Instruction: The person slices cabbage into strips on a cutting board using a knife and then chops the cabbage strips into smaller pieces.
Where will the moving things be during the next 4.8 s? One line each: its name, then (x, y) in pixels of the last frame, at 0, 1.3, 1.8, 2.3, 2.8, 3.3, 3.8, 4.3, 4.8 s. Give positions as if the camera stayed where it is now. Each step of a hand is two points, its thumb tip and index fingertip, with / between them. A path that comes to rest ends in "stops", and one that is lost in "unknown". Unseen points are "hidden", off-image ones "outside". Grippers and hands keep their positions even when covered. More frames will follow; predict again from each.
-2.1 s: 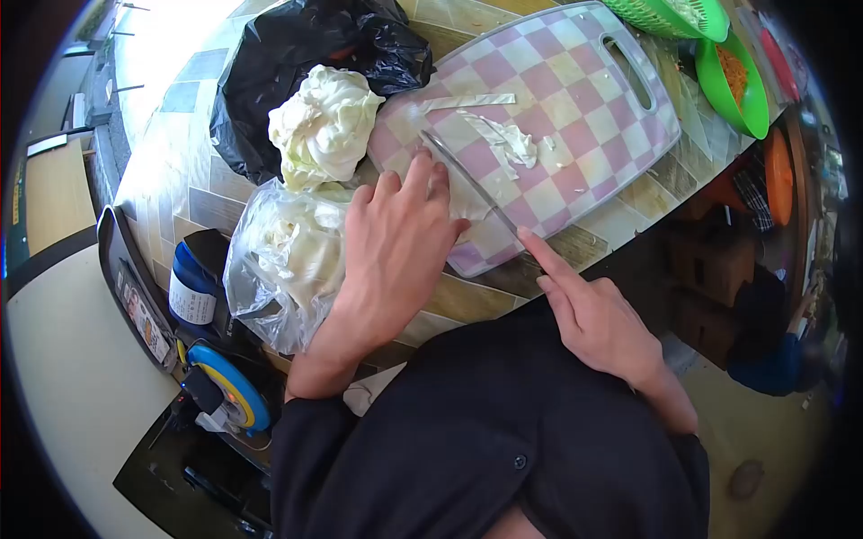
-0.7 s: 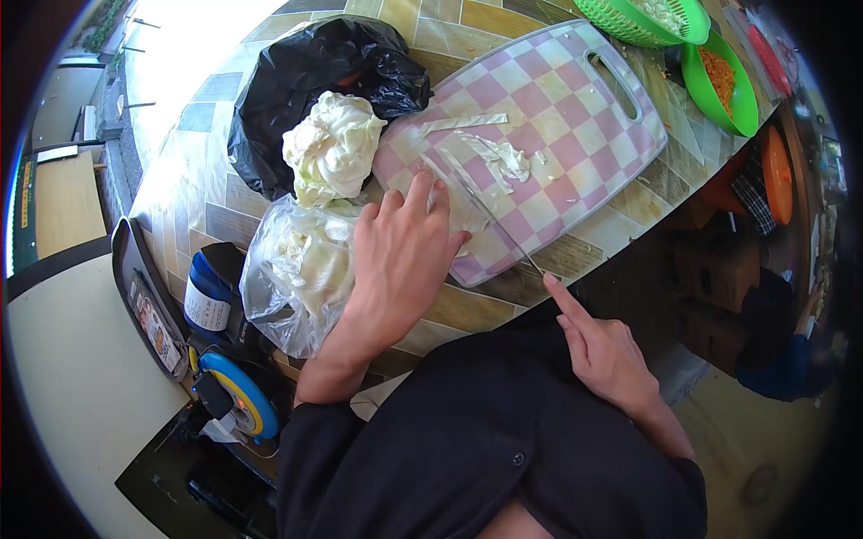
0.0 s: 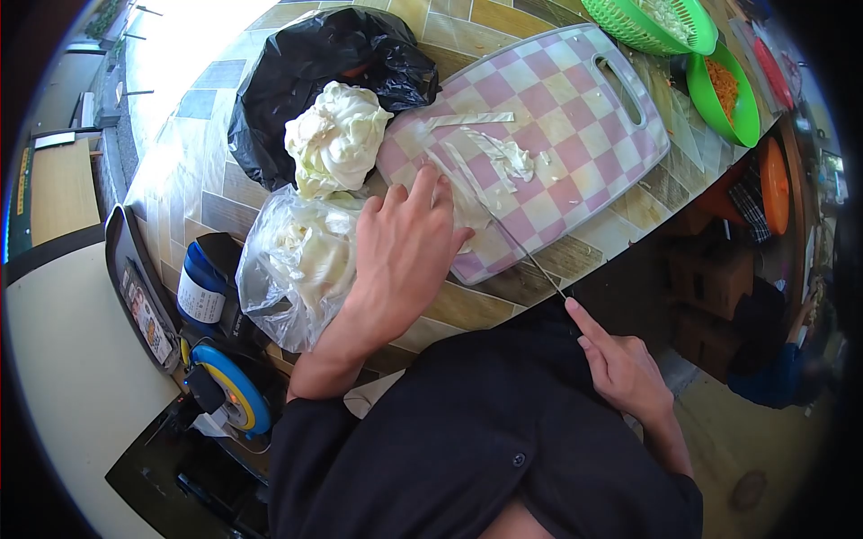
kitchen knife: (542, 272) (564, 249) (569, 238) (577, 226) (575, 226) (553, 251) (587, 210) (555, 234) (542, 240)
cabbage leaf: (461, 206) (462, 207) (460, 218) (467, 217) (472, 168) (450, 170) (460, 180) (466, 196) (477, 213)
pile of cabbage strips: (506, 158) (505, 155) (512, 160) (512, 160) (512, 160) (512, 160) (539, 134) stops
left hand: (461, 234)/(440, 188) (464, 235)/(441, 186) (444, 198)/(457, 168) (450, 193)/(456, 171) (453, 193)/(449, 141) (443, 201)/(443, 164) (474, 220)/(456, 182) (465, 248)/(459, 195) (479, 258)/(466, 188)
right hand: (582, 345)/(568, 297) (598, 328)/(590, 277) (593, 315)/(590, 266) (595, 304)/(595, 252) (595, 305)/(594, 251) (599, 311)/(581, 259) (612, 277)/(606, 224) (598, 301)/(583, 249) (589, 306)/(569, 254)

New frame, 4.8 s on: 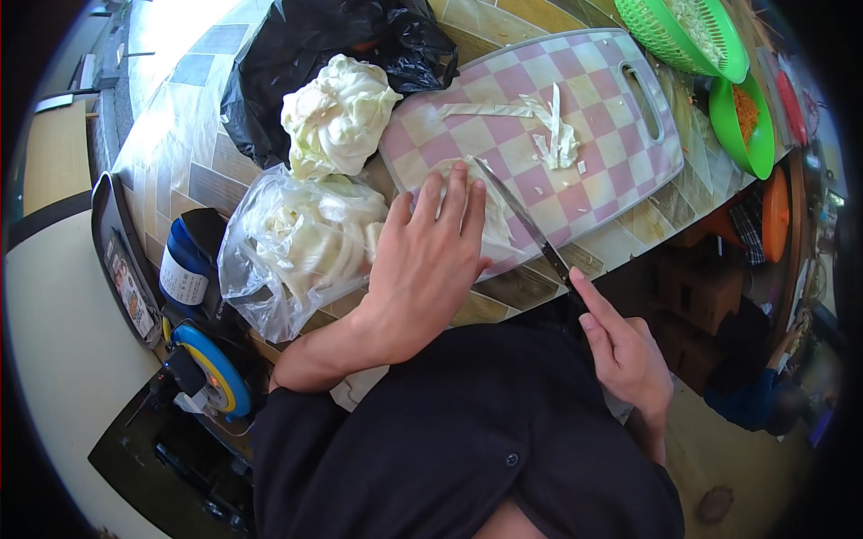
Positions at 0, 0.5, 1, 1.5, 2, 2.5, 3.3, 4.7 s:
right hand: (586, 320)/(573, 266) (580, 315)/(567, 259) (580, 313)/(569, 255) (582, 311)/(590, 250) (579, 312)/(581, 271) (578, 312)/(580, 274) (597, 302)/(594, 286) (593, 301)/(588, 294)

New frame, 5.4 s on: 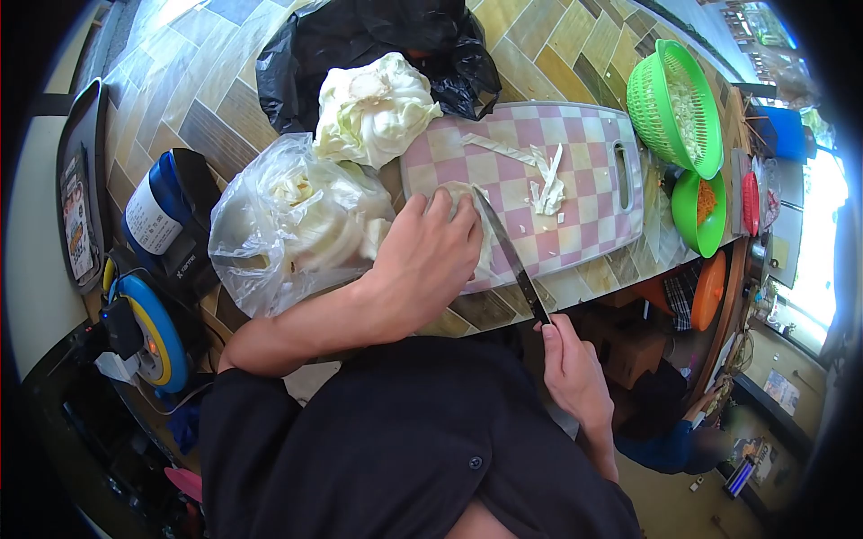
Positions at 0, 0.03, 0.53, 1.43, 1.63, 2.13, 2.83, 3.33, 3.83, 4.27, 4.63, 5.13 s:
kitchen knife: (522, 276) (520, 276) (524, 283) (523, 285) (517, 283) (520, 283) (537, 269) (514, 281) (514, 276) (526, 310) (519, 293) (518, 287)
left hand: (454, 272)/(461, 212) (455, 272)/(462, 212) (458, 269)/(467, 210) (468, 282)/(478, 215) (462, 279)/(473, 214) (461, 273)/(465, 219) (456, 274)/(461, 216) (456, 279)/(458, 222) stops
right hand: (545, 329)/(543, 323) (544, 330)/(543, 322) (541, 333)/(548, 331) (541, 328)/(544, 329) (537, 328)/(543, 329) (536, 325)/(546, 325) (550, 322)/(553, 320) (532, 325)/(540, 321) (530, 320)/(542, 316) (541, 353)/(552, 349) (535, 334)/(544, 330) (534, 331)/(541, 326)

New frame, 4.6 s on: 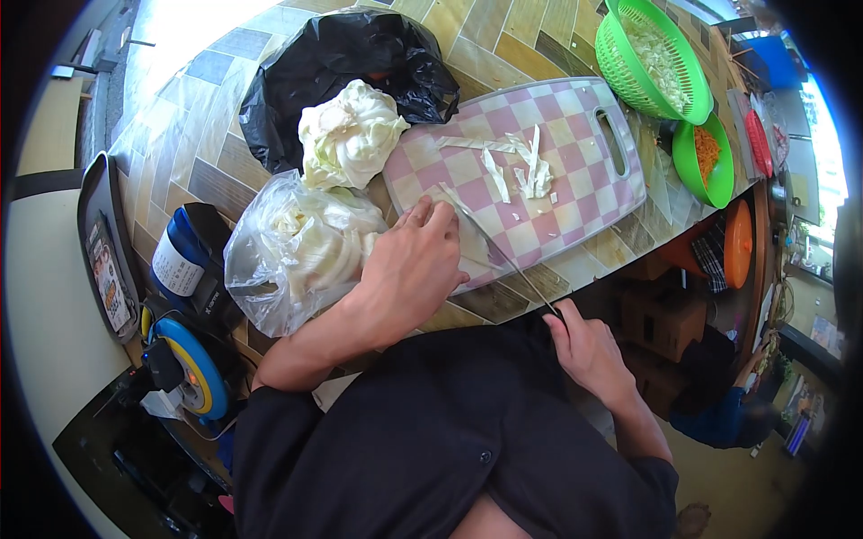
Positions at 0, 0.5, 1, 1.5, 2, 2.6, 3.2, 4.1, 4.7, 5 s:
kitchen knife: (526, 280) (522, 274) (511, 266) (519, 272) (534, 287) (535, 250) (537, 249) (509, 271) stops
right hand: (548, 319)/(558, 313) (544, 315)/(553, 310) (536, 307)/(549, 303) (546, 314)/(555, 305) (558, 331)/(568, 326) (555, 295)/(561, 292) (556, 292)/(558, 290) (539, 313)/(540, 312) stops

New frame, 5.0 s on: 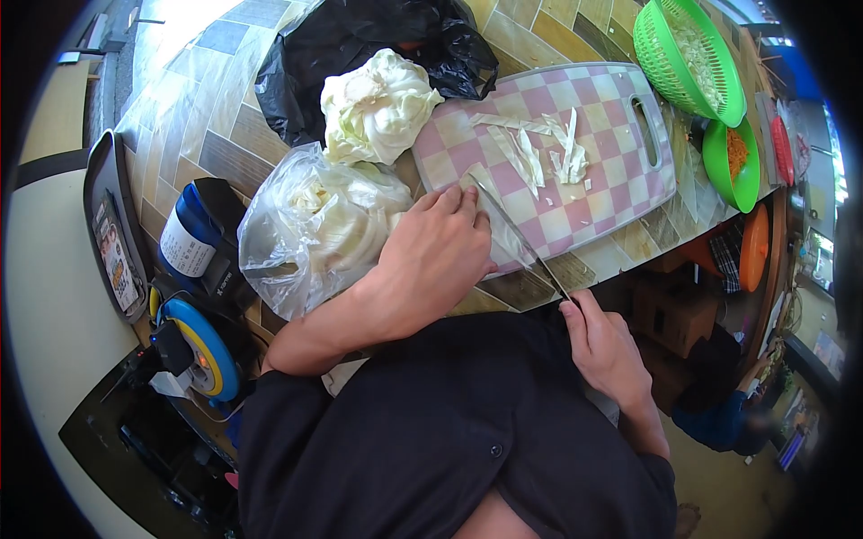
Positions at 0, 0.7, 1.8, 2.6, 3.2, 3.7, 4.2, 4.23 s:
kitchen knife: (541, 260) (528, 248) (556, 274) (548, 287) (558, 305) (570, 259) stops
left hand: (482, 266)/(476, 213) (479, 262)/(475, 213) (489, 268)/(481, 212) (481, 274)/(463, 233) (483, 274)/(466, 237) (483, 276)/(470, 231) (480, 269)/(472, 225) (481, 269)/(474, 225)
right hand: (565, 306)/(570, 304) (545, 292)/(559, 290) (576, 324)/(581, 317) (566, 326)/(583, 327) (575, 347)/(589, 345) (587, 305)/(590, 295) (594, 310)/(596, 307) (594, 310)/(596, 308)

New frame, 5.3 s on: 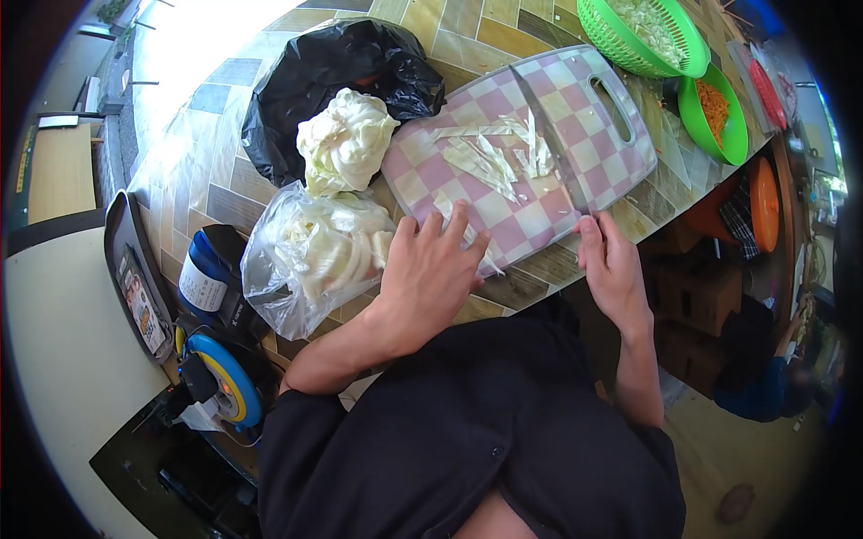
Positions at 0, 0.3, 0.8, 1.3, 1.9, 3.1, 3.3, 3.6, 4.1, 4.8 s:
kitchen knife: (566, 170) (588, 131) (584, 163) (569, 172) (544, 239) (557, 224) (538, 237) (535, 233) (562, 181) (457, 104)
cabbage leaf: (467, 234) (458, 239) (479, 243) (475, 235) (427, 186) (467, 196) (463, 190) (463, 190) (455, 182) (437, 166)
pile of cabbage strips: (504, 156) (504, 156) (504, 156) (504, 156) (504, 156) (563, 148) (530, 149) stops
left hand: (474, 278)/(482, 234) (467, 284)/(468, 246) (484, 279)/(495, 247) (497, 266)/(502, 233) (457, 235)/(455, 197) (465, 203)/(464, 169) (469, 218)/(465, 192) (482, 234)/(474, 202) (461, 225)/(460, 187) (441, 208)/(425, 179)
right hand: (582, 220)/(580, 228) (597, 179)/(594, 175) (586, 214)/(600, 189) (557, 225)/(585, 213) (583, 278)/(582, 267) (582, 266)/(582, 252) (571, 280)/(567, 253) (566, 278)/(557, 236) (568, 247)/(572, 228) (478, 178)/(495, 162)

